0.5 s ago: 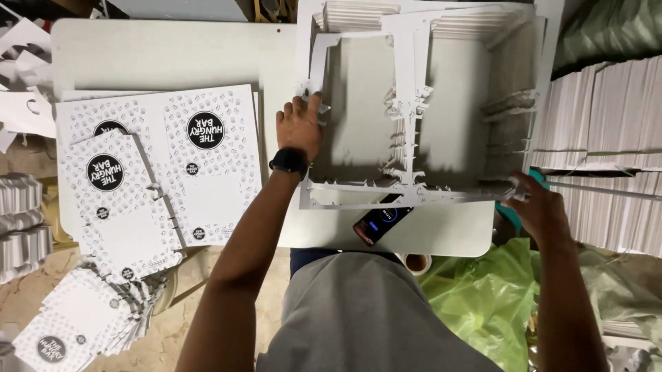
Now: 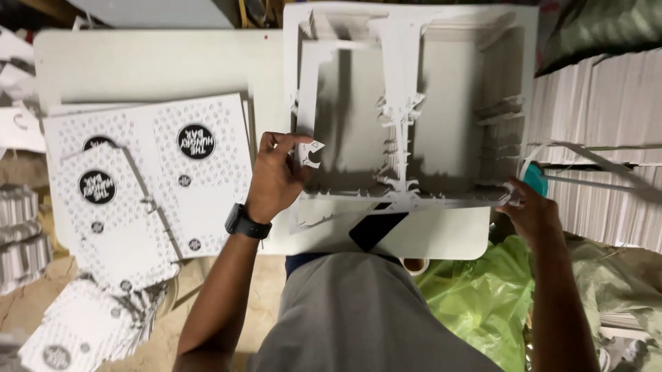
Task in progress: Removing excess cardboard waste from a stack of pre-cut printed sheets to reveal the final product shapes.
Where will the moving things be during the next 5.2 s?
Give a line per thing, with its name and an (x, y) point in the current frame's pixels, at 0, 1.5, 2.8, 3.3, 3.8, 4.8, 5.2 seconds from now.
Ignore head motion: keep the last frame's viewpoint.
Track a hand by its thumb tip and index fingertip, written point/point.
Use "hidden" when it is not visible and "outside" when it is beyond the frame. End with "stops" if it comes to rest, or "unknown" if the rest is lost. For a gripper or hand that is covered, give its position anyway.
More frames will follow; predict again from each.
long white cardboard strip: (590, 157) (474, 100) stops
curved white cardboard strip: hidden hidden (432, 48) (438, 77) (432, 93) hidden hidden
left hand: (298, 170)/(311, 142) (302, 121)/(306, 95) (302, 120)/(305, 98) (302, 120)/(304, 93) (302, 116)/(299, 92) (296, 120)/(301, 94) (296, 120)/(303, 95)
right hand: (499, 210)/(508, 181) (510, 219)/(512, 169) (427, 113)/(429, 86) (437, 142)/(447, 117) (440, 154)/(452, 125) (422, 129)/(411, 89) (419, 119)/(407, 93)

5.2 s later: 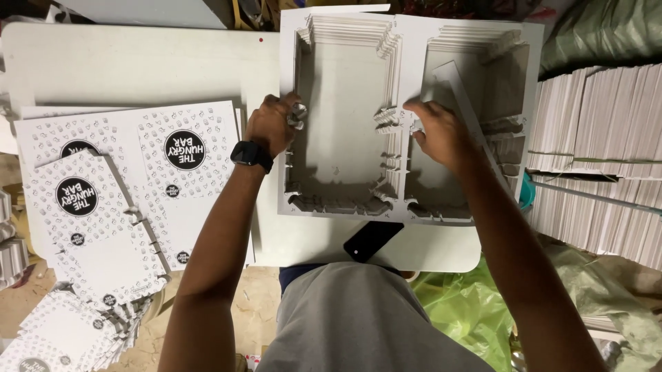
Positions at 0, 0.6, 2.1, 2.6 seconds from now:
stack of white cardboard waste frames: (408, 118) (398, 119) (399, 126) (393, 116)
long white cardboard strip: (474, 122) (474, 122) (522, 147) (497, 128)
left hand: (290, 132)/(299, 106) (310, 138)/(303, 81) (354, 219)/(357, 214) (472, 147)/(455, 148)
right hand: (418, 135)/(407, 109) (419, 135)/(402, 108) (519, 216)/(533, 210) (501, 212)/(513, 204)

